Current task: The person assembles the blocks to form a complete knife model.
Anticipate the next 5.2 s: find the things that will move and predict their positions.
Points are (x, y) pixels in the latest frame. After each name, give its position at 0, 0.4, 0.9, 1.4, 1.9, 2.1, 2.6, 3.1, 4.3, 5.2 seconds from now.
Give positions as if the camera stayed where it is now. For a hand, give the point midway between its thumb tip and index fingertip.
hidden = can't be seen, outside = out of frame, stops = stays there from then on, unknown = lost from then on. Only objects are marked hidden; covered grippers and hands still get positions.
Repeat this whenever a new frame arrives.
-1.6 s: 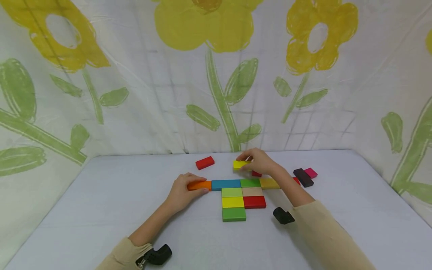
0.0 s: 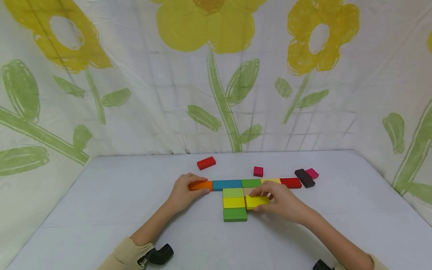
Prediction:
yellow rectangular block: (257, 202) (258, 208) (258, 212) stops
right hand: (250, 202) (249, 208) (249, 212) (249, 213) (249, 214) (249, 215) (253, 206) (268, 189) (215, 159) (202, 163)

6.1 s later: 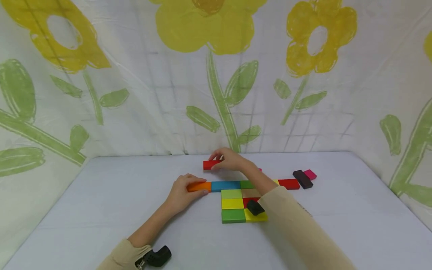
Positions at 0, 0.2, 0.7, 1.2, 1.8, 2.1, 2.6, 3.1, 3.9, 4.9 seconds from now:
red rectangular block: (212, 164) (216, 164) (230, 165) (247, 170) (265, 178) (271, 183) (274, 187) (273, 192) stops
left hand: (204, 186) (204, 186) (211, 187) (226, 201) stops
right hand: (207, 165) (211, 165) (225, 166) (243, 171) (263, 179) (269, 185) (272, 189) stops

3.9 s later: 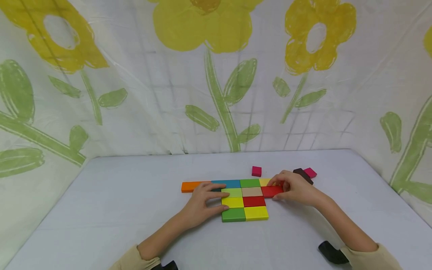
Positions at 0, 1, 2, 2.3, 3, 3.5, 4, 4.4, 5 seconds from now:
dark brown rectangular block: (303, 175) (303, 175) (302, 177) (303, 176) (306, 175) (307, 176) (301, 176) (293, 184) (283, 193)
right hand: (268, 192) (270, 190) (298, 178) (302, 178) (303, 176) (304, 177) (299, 176) (291, 185) (281, 194)

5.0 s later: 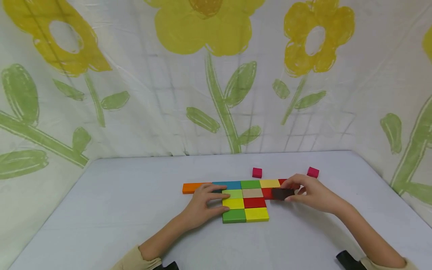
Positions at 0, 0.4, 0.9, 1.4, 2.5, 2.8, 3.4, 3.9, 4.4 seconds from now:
dark brown rectangular block: (283, 194) (279, 199) (277, 202) stops
right hand: (282, 195) (277, 199) (275, 201) (274, 203) (274, 203) (276, 200) (288, 187) (302, 171) (306, 166)

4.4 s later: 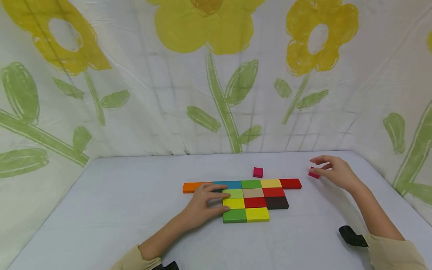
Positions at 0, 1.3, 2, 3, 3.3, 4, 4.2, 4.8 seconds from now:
small magenta square block: (314, 173) (312, 172) (309, 180) (302, 188) (298, 190) (293, 196) (292, 196) (290, 193)
right hand: (308, 166) (309, 173) (303, 180) (297, 190) (295, 192) (291, 198) stops

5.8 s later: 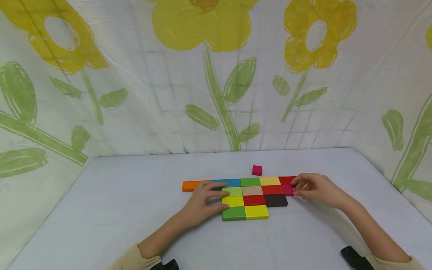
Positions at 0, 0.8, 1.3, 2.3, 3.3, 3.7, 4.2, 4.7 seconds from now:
small magenta square block: (257, 170) (257, 170) (257, 170) (253, 169) (257, 170) (262, 176) (269, 190) (273, 203)
right hand: (290, 191) (284, 179) (265, 169) (251, 169) (257, 171) (262, 177) (270, 190) (274, 205)

